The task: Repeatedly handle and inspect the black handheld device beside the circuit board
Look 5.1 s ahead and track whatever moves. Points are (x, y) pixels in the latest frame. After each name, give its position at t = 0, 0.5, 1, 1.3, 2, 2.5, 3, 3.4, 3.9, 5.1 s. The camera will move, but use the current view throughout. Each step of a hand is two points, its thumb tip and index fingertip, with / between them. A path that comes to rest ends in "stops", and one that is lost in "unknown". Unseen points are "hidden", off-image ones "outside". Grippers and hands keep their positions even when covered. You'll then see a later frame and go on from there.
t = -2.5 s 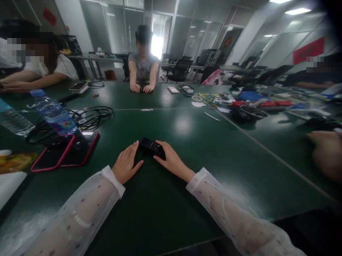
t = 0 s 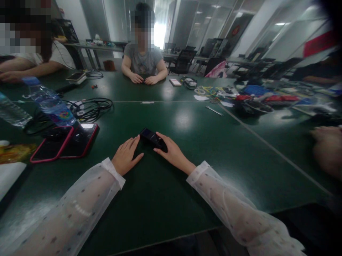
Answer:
black plastic device casing: (153, 139) (154, 140) (155, 138) (154, 139) (162, 127) (193, 121) (190, 127) (189, 127) (189, 127) (154, 136)
right hand: (156, 150)/(157, 132) (156, 151)/(158, 132) (157, 148)/(159, 132) (157, 149)/(159, 133) (167, 139)/(171, 124) (193, 126)/(201, 120) (190, 132)/(200, 126) (189, 132)/(202, 122) (190, 130)/(199, 122) (161, 146)/(160, 131)

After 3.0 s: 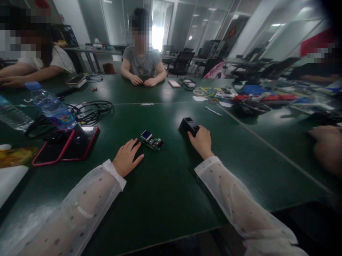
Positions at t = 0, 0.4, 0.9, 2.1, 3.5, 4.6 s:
black plastic device casing: (189, 127) (189, 128) (189, 128) (154, 137) (147, 148) (149, 148)
left hand: (143, 155)/(141, 143) (143, 155)/(141, 143) (143, 155)/(141, 143) (143, 155)/(141, 143) (140, 150)/(136, 137) (141, 152)/(138, 140)
right hand: (190, 132)/(199, 126) (188, 132)/(201, 123) (190, 131)/(198, 123) (160, 147)/(159, 132) (157, 155)/(150, 144) (157, 156)/(155, 140)

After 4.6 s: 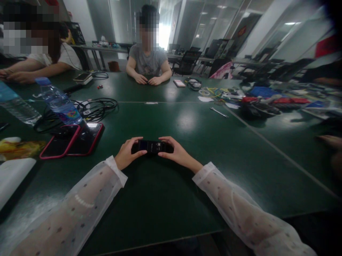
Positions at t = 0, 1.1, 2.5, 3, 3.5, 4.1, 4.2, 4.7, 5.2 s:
black plastic device casing: (153, 146) (153, 147) (156, 141) (192, 118) (193, 127) stops
right hand: (160, 155)/(160, 139) (160, 154)/(160, 141) (161, 150)/(162, 138) (191, 127)/(200, 120) (193, 131)/(202, 129) stops

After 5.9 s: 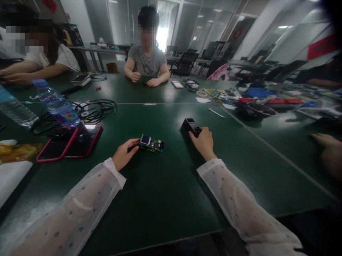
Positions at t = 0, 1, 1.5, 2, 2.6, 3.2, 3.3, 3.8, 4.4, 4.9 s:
black plastic device casing: (191, 128) (155, 139) (153, 144) (153, 146) (153, 147) (153, 147) (153, 147) (153, 147) (153, 144) (152, 143)
left hand: (138, 147)/(141, 140) (138, 146)/(140, 139) (137, 140)/(139, 138) (141, 147)/(138, 138) (143, 149)/(138, 138) (141, 150)/(138, 138) (141, 150)/(138, 138) (141, 148)/(138, 139) (138, 142)/(138, 139) (135, 143)/(138, 138)
right hand: (191, 133)/(199, 129) (162, 148)/(164, 134) (159, 154)/(159, 139) (160, 156)/(159, 141) (163, 154)/(162, 140) (163, 154)/(162, 142) (163, 154)/(162, 142) (163, 154)/(161, 142) (163, 150)/(160, 141) (163, 149)/(160, 140)

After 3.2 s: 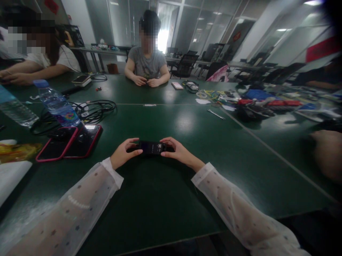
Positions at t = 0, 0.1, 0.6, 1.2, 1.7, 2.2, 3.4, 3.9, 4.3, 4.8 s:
black plastic device casing: (153, 148) (153, 148) (153, 147) (152, 145) (152, 144) (154, 144) (187, 122) (186, 129) stops
left hand: (141, 150)/(138, 139) (140, 150)/(138, 139) (140, 149)/(138, 140) (138, 143)/(138, 140) (135, 144)/(138, 139) stops
right hand: (163, 155)/(161, 143) (163, 155)/(161, 143) (162, 155)/(160, 143) (162, 151)/(159, 142) (163, 150)/(160, 141) (161, 154)/(160, 139) (188, 129)/(193, 123) (186, 134)/(194, 131) stops

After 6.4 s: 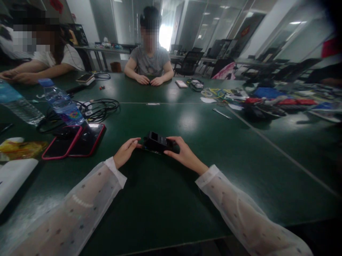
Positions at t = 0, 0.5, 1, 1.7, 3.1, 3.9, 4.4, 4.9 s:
black plastic device casing: (161, 144) (158, 146) (158, 148) (157, 145) (158, 145) (200, 123) (198, 130) (197, 129)
left hand: (137, 140)/(141, 138) (143, 146)/(141, 139) (142, 149)/(141, 139) (141, 147)/(141, 139) (139, 143)/(141, 139) stops
right hand: (166, 153)/(166, 139) (164, 156)/(164, 142) (164, 159)/(163, 144) (169, 147)/(166, 139) (163, 154)/(164, 140) (200, 129)/(208, 124) (197, 134)/(207, 132) (196, 132)/(207, 128)

